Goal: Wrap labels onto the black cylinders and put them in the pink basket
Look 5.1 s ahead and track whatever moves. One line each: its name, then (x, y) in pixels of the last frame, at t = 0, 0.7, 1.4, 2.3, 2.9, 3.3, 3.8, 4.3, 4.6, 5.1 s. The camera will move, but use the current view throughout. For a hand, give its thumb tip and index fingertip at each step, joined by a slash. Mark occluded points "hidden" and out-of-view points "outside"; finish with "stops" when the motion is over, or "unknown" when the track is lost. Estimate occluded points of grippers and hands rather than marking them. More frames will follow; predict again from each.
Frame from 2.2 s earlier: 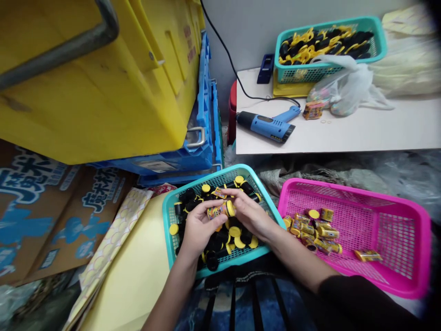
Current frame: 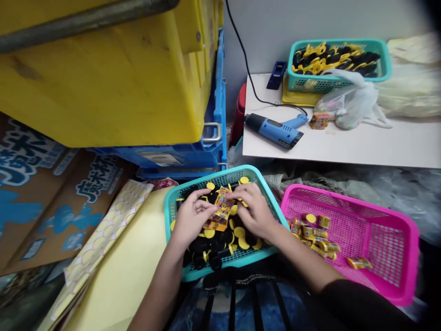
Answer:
black cylinder with yellow cap: hidden hidden hidden (233, 195) (229, 204) (231, 208) (310, 207) (322, 225) (330, 237) (347, 260)
orange printed label sleeve: (222, 198) (222, 200) (199, 190) (217, 200) (220, 205) (222, 208) hidden hidden hidden hidden
orange printed label sleeve: hidden hidden hidden hidden hidden hidden hidden (220, 216) (216, 212) (218, 191)
left hand: (220, 207)/(212, 192) (222, 201)/(212, 178) (203, 192)/(192, 186) (211, 195)/(212, 191) (231, 209)/(225, 196) (234, 212)/(229, 200) (220, 202)/(222, 191) (217, 214)/(216, 205) (213, 210)/(209, 205) (214, 195)/(208, 193)
right hand: (235, 202)/(223, 199) (217, 192)/(221, 194) (213, 201)/(206, 195) (235, 198)/(232, 190) (238, 196)/(221, 194) (238, 198)/(226, 196) (293, 212)/(292, 198) (252, 224)/(237, 217) (248, 207)/(239, 201) (218, 199)/(221, 204)

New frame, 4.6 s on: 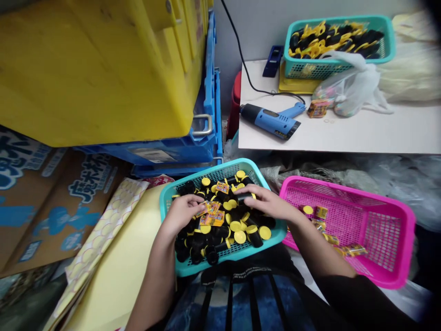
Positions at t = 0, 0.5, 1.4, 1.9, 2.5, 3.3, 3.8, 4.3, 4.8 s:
black cylinder with yellow cap: (325, 229) (341, 252) stops
black cylinder with yellow cap: (244, 196) (242, 192) (239, 185) (227, 191) (224, 192) (221, 201) (256, 201) (289, 200) (289, 200)
orange printed label sleeve: (212, 208) (212, 187) (209, 192) (212, 194) (214, 195) (215, 202) hidden hidden hidden
left hand: (207, 206)/(204, 201) (207, 192)/(201, 189) (204, 191)/(204, 188) (208, 196)/(210, 188) (214, 194)/(214, 186) (225, 204)/(222, 194) (209, 199)/(210, 197) (207, 193)/(208, 198) (214, 192)/(207, 183)
right hand: (243, 202)/(234, 196) (211, 195)/(215, 200) (242, 182)/(235, 178) (233, 193)/(229, 184) (227, 195)/(224, 184) (235, 191)/(219, 188) (273, 200)/(272, 190) (221, 199)/(222, 200) (219, 189)/(219, 190)

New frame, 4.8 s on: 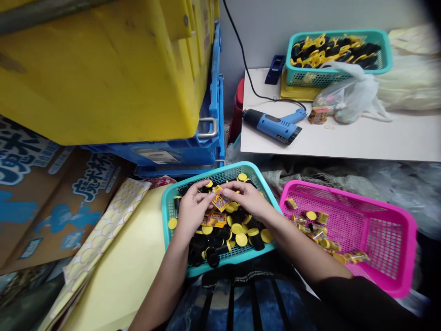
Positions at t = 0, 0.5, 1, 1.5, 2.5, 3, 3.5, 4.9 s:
black cylinder with yellow cap: hidden hidden (236, 191) (234, 185) (225, 202) (220, 209) (217, 212) hidden
orange printed label sleeve: (219, 201) (215, 197) (207, 188) (215, 193) (214, 202) (212, 210) (211, 212) hidden
left hand: (217, 193)/(210, 184) (210, 189)/(204, 185) (205, 186)/(202, 184) (210, 195)/(213, 191) (227, 206)/(220, 196) (222, 212)/(217, 204) (223, 221)/(218, 208) (214, 190)/(211, 185)
right hand: (222, 190)/(222, 192) (215, 184)/(216, 192) (237, 199)/(234, 190) (241, 191)/(235, 179) (234, 200)/(221, 191) (225, 206)/(213, 196) (225, 212)/(213, 201) (259, 191)/(257, 183)

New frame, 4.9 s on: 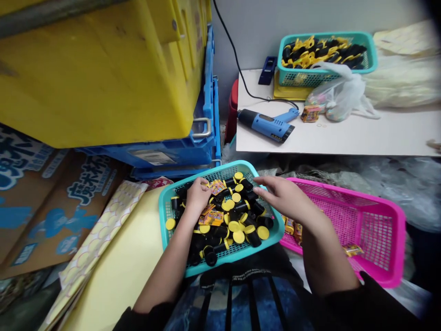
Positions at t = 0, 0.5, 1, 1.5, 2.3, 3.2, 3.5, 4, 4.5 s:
black cylinder with yellow cap: hidden hidden hidden (234, 186) (227, 191) (216, 200) (218, 201) (218, 201) (284, 180)
orange printed label sleeve: (214, 188) (215, 196) (210, 196) (208, 193) (214, 196) (210, 201) (211, 203) (212, 203) hidden
left hand: (210, 190)/(208, 185) (210, 198)/(203, 185) (209, 198)/(202, 185) (202, 194)/(203, 189) (207, 196)/(210, 191) (220, 205)/(216, 194) (225, 207)/(219, 196) (229, 208)/(225, 195) (213, 190)/(209, 175)
right hand: (255, 188)/(252, 182) (217, 192)/(222, 198) (210, 192)/(216, 201) (239, 193)/(234, 190) (231, 191)/(227, 185) (224, 194)/(217, 197) (227, 195)/(216, 194) (227, 197)/(220, 188) (276, 189)/(277, 179)

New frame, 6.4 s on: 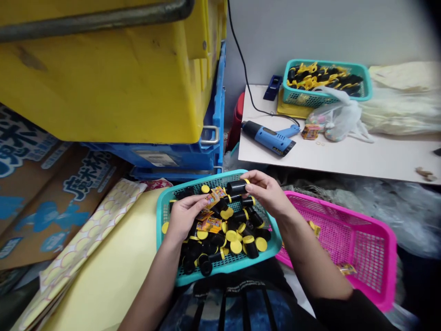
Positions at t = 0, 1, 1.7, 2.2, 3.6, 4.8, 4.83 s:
black cylinder with yellow cap: (238, 188) (227, 198) (218, 203) (224, 206) (258, 223) hidden hidden
orange printed label sleeve: (214, 197) (218, 200) (212, 205) (219, 208) (253, 222) hidden hidden
left hand: (208, 199)/(207, 196) (216, 200)/(216, 192) (222, 208)/(220, 197) (232, 213)/(228, 201) (269, 235)/(257, 215) (217, 194)/(222, 194) (217, 194)/(221, 195)
right hand: (242, 185)/(239, 180) (232, 194)/(229, 194) (227, 197)/(216, 193) (238, 203)/(225, 197) (275, 242)/(252, 200) (252, 200)/(251, 192) (253, 199)/(252, 192)

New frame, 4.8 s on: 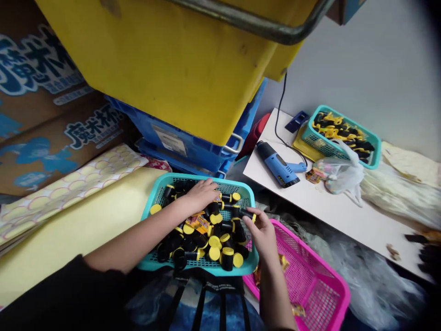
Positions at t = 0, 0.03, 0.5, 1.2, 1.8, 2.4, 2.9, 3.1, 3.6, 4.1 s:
black cylinder with yellow cap: (248, 215) (249, 215) (245, 218) hidden hidden hidden (250, 209) (253, 206) (238, 207) (232, 213)
orange printed label sleeve: hidden hidden (230, 200) (232, 199) (230, 207) (233, 203) (230, 203) (231, 203) (231, 205) (230, 213)
left hand: (213, 198)/(217, 200) (213, 197)/(217, 200) (211, 204)/(209, 207) (224, 198)/(223, 195) (229, 200)/(219, 202) (235, 212)/(226, 194) (225, 201)/(223, 195) (226, 200)/(222, 194) (231, 212)/(230, 200) (236, 223)/(234, 209)
right hand: (245, 217)/(246, 209) (247, 217)/(247, 210) (246, 204)/(242, 214) (247, 199)/(242, 207) (239, 204)/(232, 201) (237, 205)/(232, 210) (255, 210)/(245, 201) (258, 211)/(250, 198) (240, 215)/(240, 202) (247, 211)/(229, 205)

